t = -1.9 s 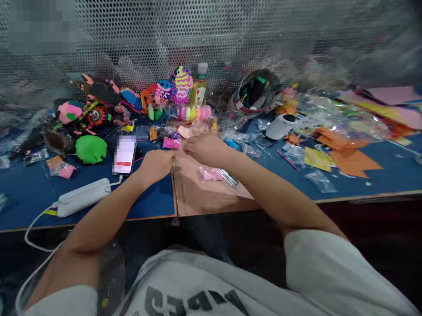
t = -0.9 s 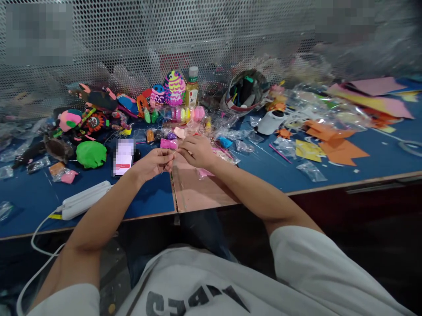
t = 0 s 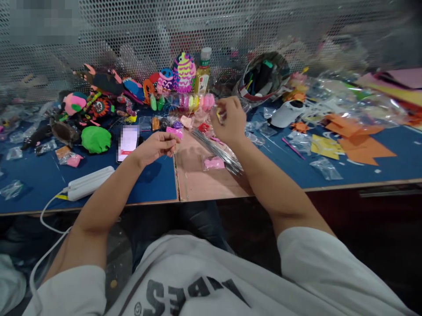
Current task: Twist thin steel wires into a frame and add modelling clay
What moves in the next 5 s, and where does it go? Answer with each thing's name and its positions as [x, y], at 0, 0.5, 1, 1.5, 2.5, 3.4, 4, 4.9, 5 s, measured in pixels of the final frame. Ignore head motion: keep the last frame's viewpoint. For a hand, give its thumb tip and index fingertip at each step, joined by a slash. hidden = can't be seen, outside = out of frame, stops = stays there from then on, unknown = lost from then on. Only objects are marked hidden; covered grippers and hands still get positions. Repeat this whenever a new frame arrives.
thin steel wire: [181, 144] [182, 154] [183, 164] [182, 160] [178, 147] [178, 150] [178, 153] [168, 152] [168, 152]
left hand: [179, 144]/[178, 145] [186, 155]/[180, 154] [188, 150]/[181, 153] [189, 153]/[184, 155] [180, 147]/[172, 149] [175, 132]/[181, 144] [177, 133]/[178, 142] [163, 129]/[166, 131] [166, 130]/[168, 132]
right hand: [210, 113]/[212, 107] [182, 146]/[184, 142] [183, 146]/[186, 141] [183, 148]/[185, 145] [195, 120]/[197, 122] [190, 124]/[185, 122] [190, 128]/[188, 129] [182, 130]/[179, 115] [181, 130]/[178, 117]

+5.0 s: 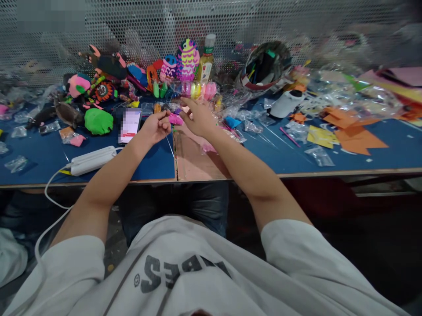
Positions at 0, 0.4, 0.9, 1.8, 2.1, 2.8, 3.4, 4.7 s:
thin steel wire: [167, 133] [164, 131] [162, 136] [173, 128] [173, 127] [171, 122] [171, 120] [168, 135]
left hand: [166, 112]/[169, 112] [170, 112]/[173, 116] [173, 116]/[173, 123] [173, 120]/[172, 127] [171, 118]/[169, 125] [166, 111]/[172, 119] [169, 114]/[172, 120] [172, 120]/[175, 124]
right hand: [182, 112]/[179, 99] [181, 113]/[183, 122] [177, 117]/[183, 125] [177, 124]/[182, 126] [180, 123]/[184, 127] [178, 121]/[184, 129] [181, 115]/[189, 125] [200, 127]/[202, 125]

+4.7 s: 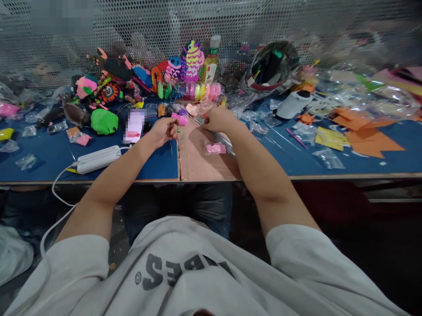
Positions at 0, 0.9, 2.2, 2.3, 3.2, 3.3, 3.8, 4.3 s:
thin steel wire: [172, 134] [173, 132] [173, 129] [173, 129] [172, 127] [172, 127] [175, 122] [175, 122]
thin steel wire: hidden hidden hidden hidden [221, 109] [219, 108] [200, 119] [201, 132]
left hand: [176, 120]/[179, 123] [171, 116]/[175, 119] [173, 118]/[176, 120] [173, 119]/[176, 119] [174, 116]/[178, 119] [174, 114]/[178, 118] [180, 115]/[182, 116] [184, 121]/[185, 123]

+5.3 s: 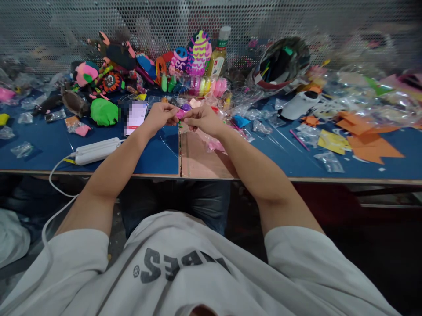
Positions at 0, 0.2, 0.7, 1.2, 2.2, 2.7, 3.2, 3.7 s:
thin steel wire: [191, 125] [191, 125] [189, 122] [187, 115] [187, 112] [188, 109] [190, 110] [190, 106]
left hand: [177, 110]/[178, 114] [178, 110]/[177, 116] [181, 111]/[177, 117] [180, 107]/[177, 117] [181, 102]/[175, 116] [178, 96]/[174, 114] [180, 95]/[175, 114] [177, 99]/[173, 113]
right hand: [181, 122]/[183, 122] [179, 124]/[186, 124] [182, 121]/[186, 120] [189, 116]/[186, 116] [188, 114]/[187, 114] [183, 108]/[189, 111] [184, 108]/[193, 113] [192, 109]/[189, 111]

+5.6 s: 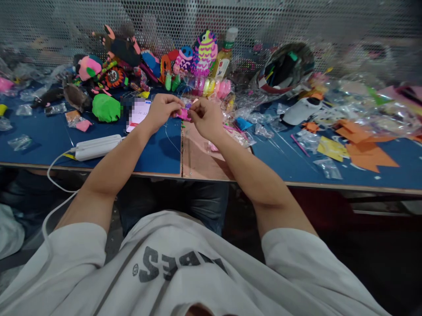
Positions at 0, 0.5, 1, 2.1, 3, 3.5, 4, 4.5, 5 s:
thin steel wire: [189, 107] [189, 108] [190, 104] [191, 104] [190, 110] [191, 112] [192, 106] [194, 101] [199, 101]
left hand: [179, 108]/[183, 108] [179, 106]/[183, 105] [181, 104]/[183, 103] [191, 102]/[184, 111] [191, 107]/[185, 114] [193, 109]/[185, 116] [192, 97]/[186, 109] [189, 97]/[186, 108] [188, 100]/[185, 109]

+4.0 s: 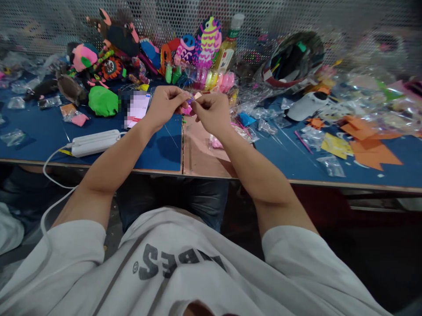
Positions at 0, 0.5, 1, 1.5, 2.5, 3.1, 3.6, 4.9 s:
thin steel wire: [167, 125] [169, 124] [173, 125] [173, 126] [184, 120] [182, 121] [177, 124] [178, 112]
thin steel wire: [194, 99] [196, 94] [201, 94] [215, 82] [200, 96] [199, 98] [198, 99] [236, 80]
left hand: [194, 90]/[187, 103] [190, 90]/[187, 102] [190, 93]/[186, 103] [184, 82]/[183, 95] [192, 93]/[189, 104] [195, 93]/[186, 109] [197, 93]/[187, 106] [193, 107]/[188, 106]
right hand: [187, 101]/[193, 114] [193, 94]/[187, 99] [195, 103]/[191, 101] [190, 101]/[185, 93] [193, 100]/[196, 101] [192, 105]/[193, 102] [196, 100]/[193, 100] [204, 90]/[200, 94]

